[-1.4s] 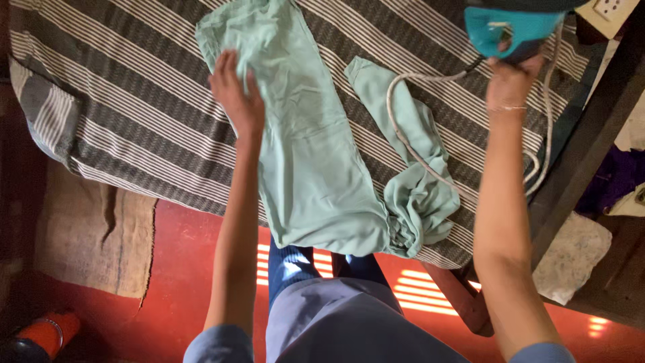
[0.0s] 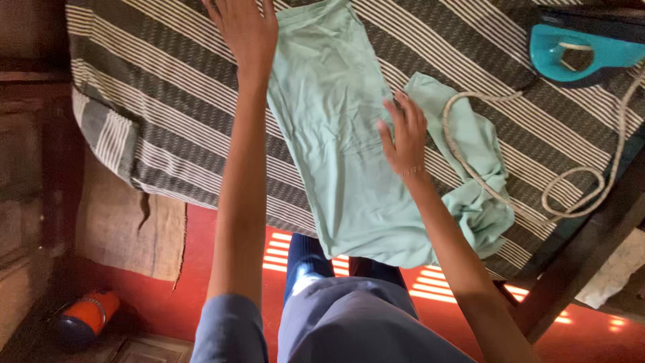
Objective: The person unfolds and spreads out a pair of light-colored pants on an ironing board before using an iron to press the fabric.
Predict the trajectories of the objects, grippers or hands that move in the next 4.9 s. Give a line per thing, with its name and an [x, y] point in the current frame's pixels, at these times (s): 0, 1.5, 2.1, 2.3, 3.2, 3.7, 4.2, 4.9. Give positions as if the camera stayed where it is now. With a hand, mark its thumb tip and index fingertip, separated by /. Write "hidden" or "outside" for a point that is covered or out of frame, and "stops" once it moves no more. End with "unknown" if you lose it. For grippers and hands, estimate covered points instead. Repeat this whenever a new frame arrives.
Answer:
teal and dark grey iron: [584, 48] [475, 123] [398, 140] [417, 168] [413, 190] [375, 137] [372, 156] [380, 140]
left hand: outside [322, 107]/[316, 71] [343, 80]/[353, 48] [340, 82]/[349, 51] [344, 63]/[346, 45] [339, 64]/[346, 44] [281, 68]/[253, 58] [266, 92]/[273, 57]
right hand: [379, 125]/[386, 104] [485, 126]/[497, 108] [398, 142]/[417, 135] [420, 170]/[439, 159] [413, 196]/[432, 186] [377, 142]/[395, 129] [373, 158]/[390, 147] [381, 142]/[400, 128]

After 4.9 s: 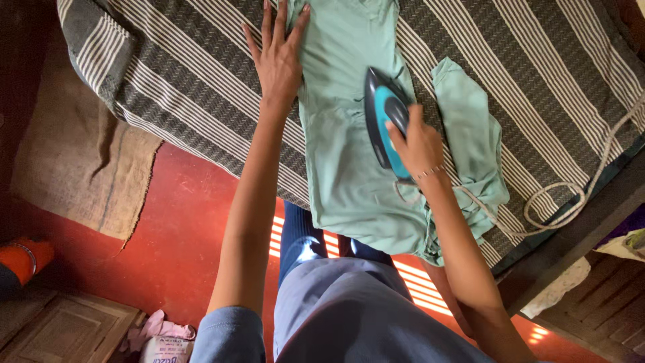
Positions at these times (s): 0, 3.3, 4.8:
teal and dark grey iron: [388, 121] [378, 170] [329, 175]
right hand: [389, 123]/[409, 114] [382, 183]/[396, 165] [334, 182]/[344, 163]

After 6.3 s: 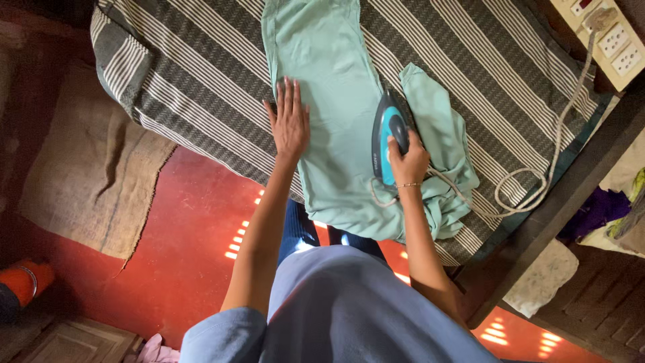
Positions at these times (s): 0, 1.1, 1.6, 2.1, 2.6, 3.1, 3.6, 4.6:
teal and dark grey iron: [391, 139] [377, 108] [333, 60] [351, 54] [364, 78] [418, 106] [526, 64] [559, 131]
mint green pants: [345, 141] [345, 141] [345, 141] [345, 141] [345, 141] [345, 141] [345, 141] [351, 157]
left hand: [307, 107]/[296, 82] [315, 141]/[321, 128] [290, 42]/[284, 12] [289, 44]/[283, 15] [290, 41]/[285, 13] [285, 66]/[255, 44] [296, 152]/[275, 136] [298, 154]/[283, 122]
right hand: [386, 136]/[399, 131] [384, 105]/[387, 95] [335, 53]/[351, 42] [354, 48]/[370, 38] [370, 70]/[381, 64] [433, 101]/[440, 98] [495, 96]/[533, 78] [421, 188]/[447, 172]

